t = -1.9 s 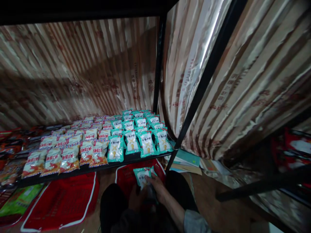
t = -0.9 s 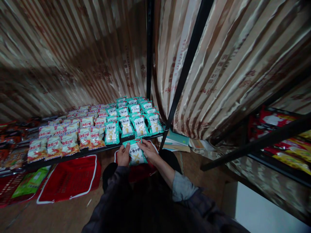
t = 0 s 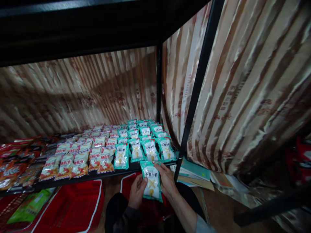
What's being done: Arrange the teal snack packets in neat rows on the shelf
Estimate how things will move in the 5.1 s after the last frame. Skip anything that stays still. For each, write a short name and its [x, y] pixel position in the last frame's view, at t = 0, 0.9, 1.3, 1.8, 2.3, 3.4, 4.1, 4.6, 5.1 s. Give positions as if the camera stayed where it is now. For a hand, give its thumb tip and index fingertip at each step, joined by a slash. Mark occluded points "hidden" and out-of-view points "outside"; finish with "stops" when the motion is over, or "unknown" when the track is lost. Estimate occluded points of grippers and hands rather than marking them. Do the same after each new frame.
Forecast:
teal snack packet: [152, 181] [147, 178] [146, 176] [147, 176] [147, 180] [134, 167] [137, 170] [141, 179] [142, 181]
left hand: [146, 177]/[146, 174] [142, 184]/[140, 179] [135, 180]/[136, 175] [135, 186]/[137, 181] [144, 182]/[142, 171] [134, 165]/[133, 165] [131, 158]/[131, 159] [138, 164]/[136, 163] [139, 169]/[139, 167]
right hand: [153, 163]/[153, 162] [151, 162]/[152, 161] [152, 162]/[153, 161] [152, 159]/[153, 159] [147, 162]/[148, 162] [144, 177]/[143, 171] [146, 178]/[144, 173] [149, 163]/[145, 160] [146, 160]/[146, 163]

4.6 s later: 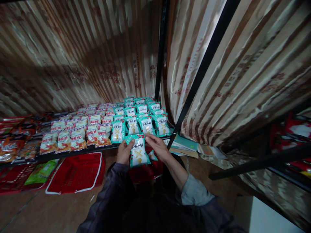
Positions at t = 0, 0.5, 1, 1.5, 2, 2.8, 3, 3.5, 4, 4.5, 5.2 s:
teal snack packet: [138, 151] [139, 153] [140, 150] [133, 146] [132, 143] [133, 141] [131, 145] [141, 152] [143, 148] [137, 146] [132, 143]
left hand: [135, 139]/[133, 138] [136, 143]/[136, 142] [138, 151]/[138, 146] [132, 147]/[132, 145] [131, 143]/[131, 142] [134, 145]/[133, 139] [133, 146]/[131, 140] [140, 156]/[141, 146] [138, 158]/[139, 149] [134, 156]/[135, 149] [133, 153]/[128, 144]
right hand: [146, 138]/[143, 135] [143, 135]/[143, 138] [143, 131]/[144, 134] [143, 139]/[142, 134] [143, 144]/[141, 139] [137, 158]/[135, 144] [135, 163]/[132, 150] [143, 139]/[142, 139] [143, 134]/[144, 135] [143, 138]/[144, 132] [138, 151]/[136, 140]

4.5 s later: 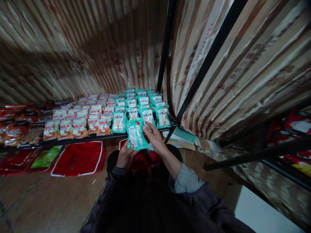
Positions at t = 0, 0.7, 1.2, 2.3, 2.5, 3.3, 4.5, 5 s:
teal snack packet: [137, 135] [132, 132] [136, 131] [131, 121] [132, 119] stops
left hand: [135, 144]/[135, 138] [133, 141]/[129, 134] [138, 146]/[134, 136] [129, 132]/[127, 129] unknown
right hand: [143, 127]/[144, 122] [138, 139]/[137, 130] [140, 136]/[139, 128] [137, 132]/[138, 121] [137, 130]/[137, 120] [138, 135]/[137, 125] [143, 120]/[140, 113] [143, 121]/[142, 113]

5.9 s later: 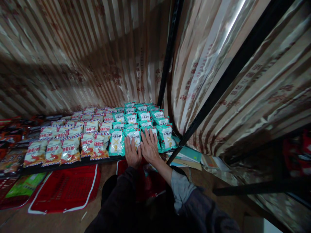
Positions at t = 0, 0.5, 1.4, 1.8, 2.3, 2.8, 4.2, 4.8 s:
left hand: [139, 147]/[133, 138] [136, 146]/[132, 138] [138, 146]/[133, 138] [139, 145]/[134, 137] [137, 145]/[133, 137] [138, 148]/[134, 140] [136, 153]/[134, 144] [137, 151]/[133, 143]
right hand: [142, 143]/[141, 133] [135, 142]/[132, 132] [134, 142]/[132, 133] [134, 141]/[132, 132] [134, 140]/[132, 133] [137, 146]/[134, 135] [136, 154]/[138, 142] [135, 148]/[138, 136]

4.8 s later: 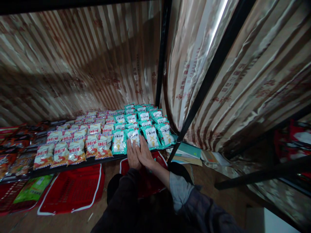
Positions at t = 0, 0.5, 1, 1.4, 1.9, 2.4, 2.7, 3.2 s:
left hand: [138, 149]/[134, 141] [140, 149]/[135, 141] [141, 145]/[133, 137] [140, 143]/[134, 135] [140, 142]/[133, 134] [140, 144]/[134, 135] [142, 146]/[136, 137] [138, 152]/[134, 142]
right hand: [136, 145]/[139, 135] [141, 127]/[137, 121] [140, 122]/[137, 122] [138, 121]/[135, 121] [139, 120]/[137, 118] [148, 127]/[145, 126] [152, 142]/[146, 139] [143, 158]/[138, 153]

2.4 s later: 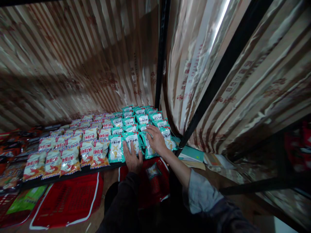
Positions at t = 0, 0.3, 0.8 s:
left hand: [139, 151]/[132, 142] [140, 154]/[134, 144] [137, 160]/[132, 149]
right hand: [147, 133]/[143, 131] [151, 150]/[145, 147] [142, 169]/[136, 162]

